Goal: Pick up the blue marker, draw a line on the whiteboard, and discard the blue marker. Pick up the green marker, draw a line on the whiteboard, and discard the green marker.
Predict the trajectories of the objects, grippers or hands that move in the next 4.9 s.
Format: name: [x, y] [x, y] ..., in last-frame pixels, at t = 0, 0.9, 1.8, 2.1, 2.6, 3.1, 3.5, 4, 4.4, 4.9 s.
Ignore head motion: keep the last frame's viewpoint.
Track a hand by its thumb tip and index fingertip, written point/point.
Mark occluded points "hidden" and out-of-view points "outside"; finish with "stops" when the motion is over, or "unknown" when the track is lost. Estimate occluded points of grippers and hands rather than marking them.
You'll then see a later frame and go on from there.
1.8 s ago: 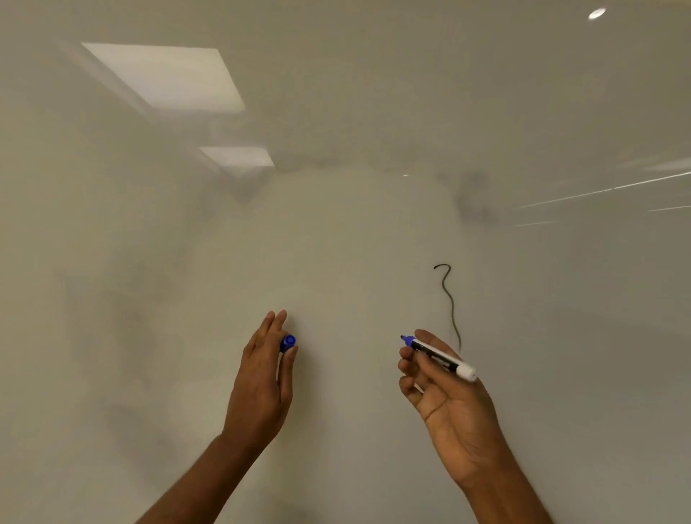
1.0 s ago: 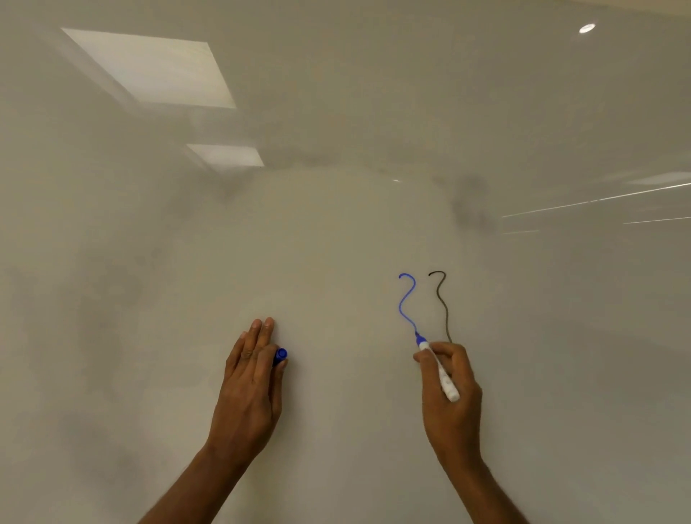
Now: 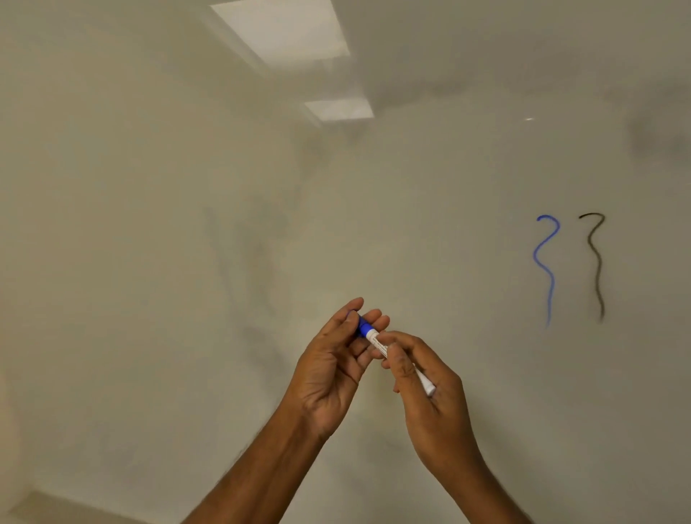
blue-capped white marker: [393, 358] [186, 512] [131, 523] outside outside outside outside outside outside hidden
green-capped marker with black label: hidden hidden hidden hidden outside outside outside [281, 505] [326, 442] [409, 403]
left hand: [355, 319]/[363, 305] [160, 496]/[167, 485] outside outside outside outside outside [265, 485]/[278, 484] [315, 426]/[331, 430] [381, 362]/[391, 363]
right hand: [394, 352]/[376, 338] [188, 523]/[191, 507] outside outside outside outside outside [275, 509]/[273, 491] [318, 441]/[310, 459] [395, 393]/[389, 409]

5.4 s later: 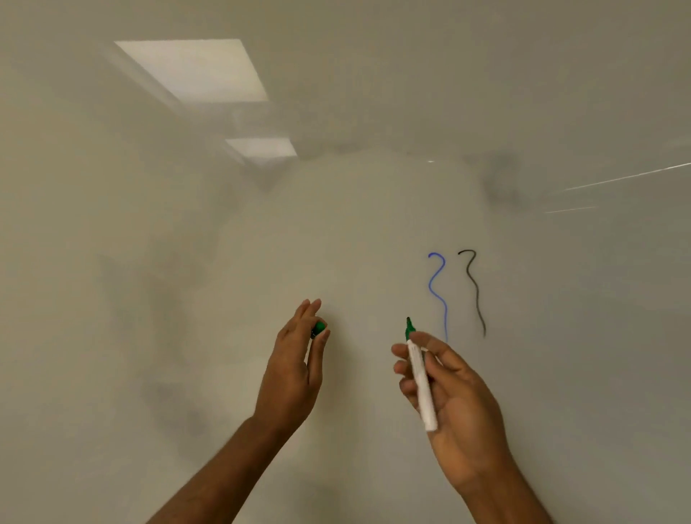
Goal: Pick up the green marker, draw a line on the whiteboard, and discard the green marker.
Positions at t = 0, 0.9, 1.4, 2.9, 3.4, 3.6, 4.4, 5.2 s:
green-capped marker with black label: [421, 375] [422, 310] [427, 390] outside outside outside outside hidden
left hand: [323, 335]/[323, 311] [327, 332]/[325, 308] [320, 321]/[331, 317] outside outside outside outside outside
right hand: [421, 361]/[406, 342] [415, 295]/[415, 298] [407, 382]/[409, 378] outside outside outside outside outside

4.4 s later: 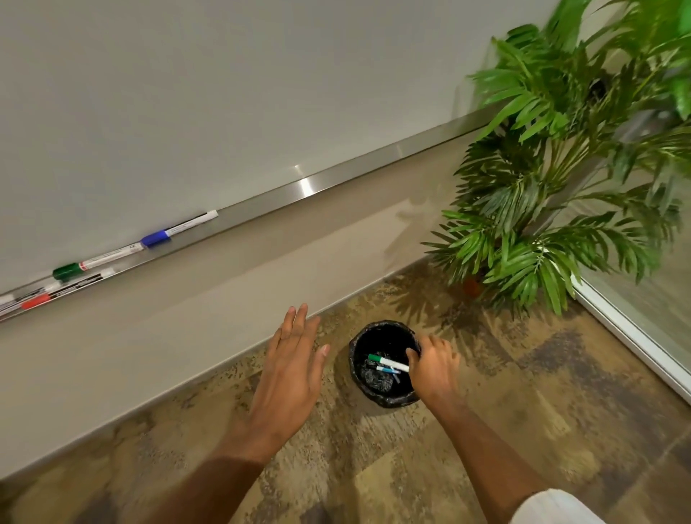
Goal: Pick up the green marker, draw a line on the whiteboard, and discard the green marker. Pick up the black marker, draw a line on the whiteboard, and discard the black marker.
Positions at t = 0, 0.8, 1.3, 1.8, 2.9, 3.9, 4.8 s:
left hand: [324, 348]/[316, 313] outside/[12, 282] outside outside outside unknown
right hand: [411, 348]/[419, 335] [109, 327]/[128, 311] outside outside outside unknown

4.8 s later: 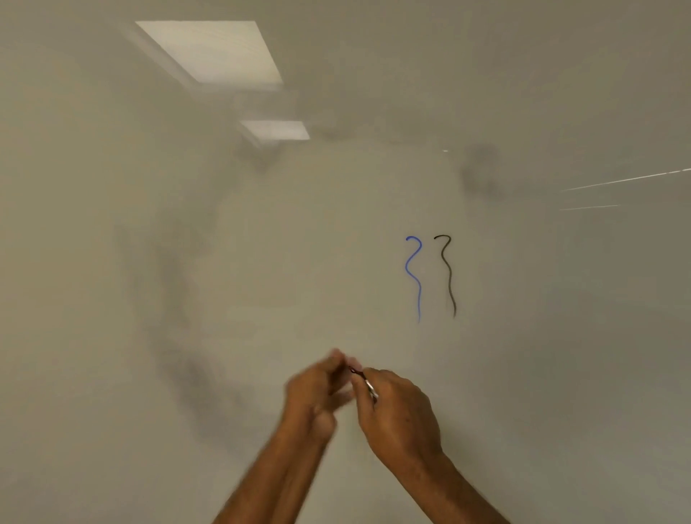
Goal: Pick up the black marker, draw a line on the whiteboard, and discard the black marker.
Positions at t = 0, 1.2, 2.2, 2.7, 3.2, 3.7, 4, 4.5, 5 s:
slim black-capped white marker: [365, 384] [392, 263] [412, 363] [393, 418] [192, 517] outside outside outside outside
left hand: [333, 354]/[342, 358] [323, 315]/[316, 289] [364, 327]/[371, 318] [356, 390]/[359, 382] [152, 503]/[165, 491] outside outside outside outside
right hand: [358, 375]/[357, 378] [383, 252]/[384, 254] [412, 356]/[394, 347] [390, 409]/[374, 408] [174, 517]/[174, 517] outside outside outside outside

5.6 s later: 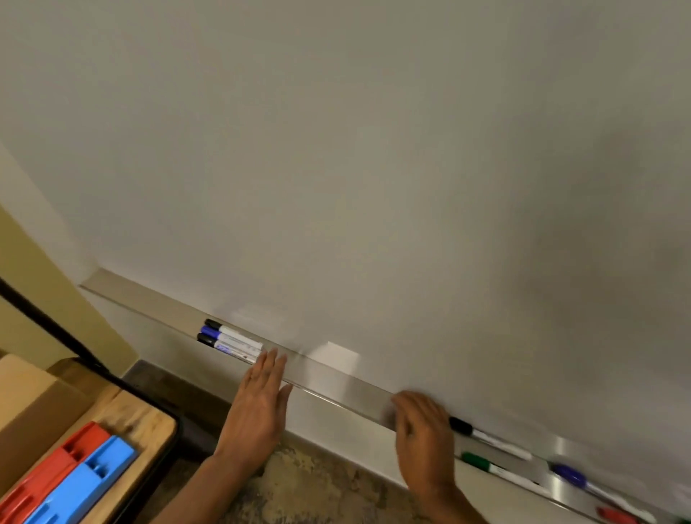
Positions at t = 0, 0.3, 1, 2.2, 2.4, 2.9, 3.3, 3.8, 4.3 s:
thick black-capped white marker: [490, 439] [490, 439] [503, 450] outside hidden hidden hidden hidden hidden
left hand: [294, 383]/[283, 350] [365, 415]/[356, 376] [434, 436]/[429, 409] outside outside unknown
right hand: [405, 414]/[397, 404] [473, 450]/[469, 436] [494, 482]/[487, 449] outside outside unknown

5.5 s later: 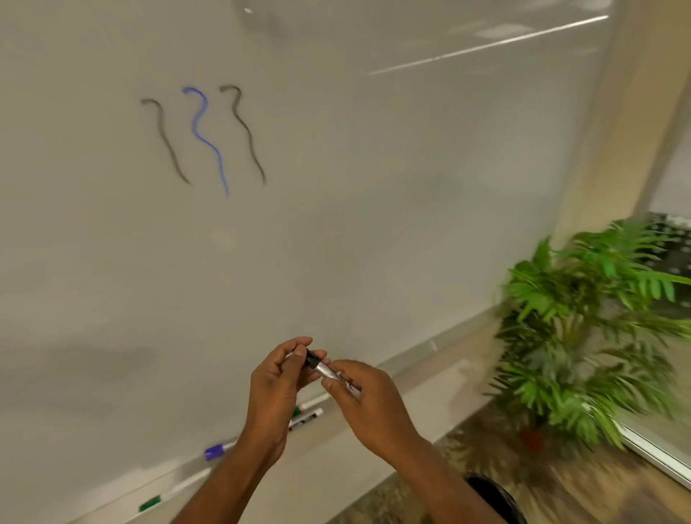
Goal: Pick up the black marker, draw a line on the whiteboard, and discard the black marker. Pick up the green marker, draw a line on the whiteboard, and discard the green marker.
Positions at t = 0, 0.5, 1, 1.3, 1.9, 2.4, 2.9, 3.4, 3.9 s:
thick black-capped white marker: [330, 373] [490, 430] [508, 462] [500, 468] hidden hidden hidden hidden hidden
slim green-capped white marker: [165, 496] [165, 496] [165, 496] [165, 496] [165, 496] [165, 496] [165, 496] [167, 490] [151, 480]
left hand: [301, 351]/[316, 344] [449, 413]/[447, 400] [468, 424]/[458, 413] [467, 432]/[456, 421] [440, 421]/[432, 408] [292, 435]/[280, 411] [138, 494]/[117, 470] [139, 494]/[114, 476] [120, 496]/[102, 492]
right hand: [328, 378]/[321, 370] [494, 432]/[489, 428] [515, 464]/[512, 463] [507, 469]/[505, 463] [483, 434]/[483, 429] [324, 428]/[322, 416] [200, 459]/[195, 447] [177, 482]/[170, 473] [162, 481]/[155, 475]

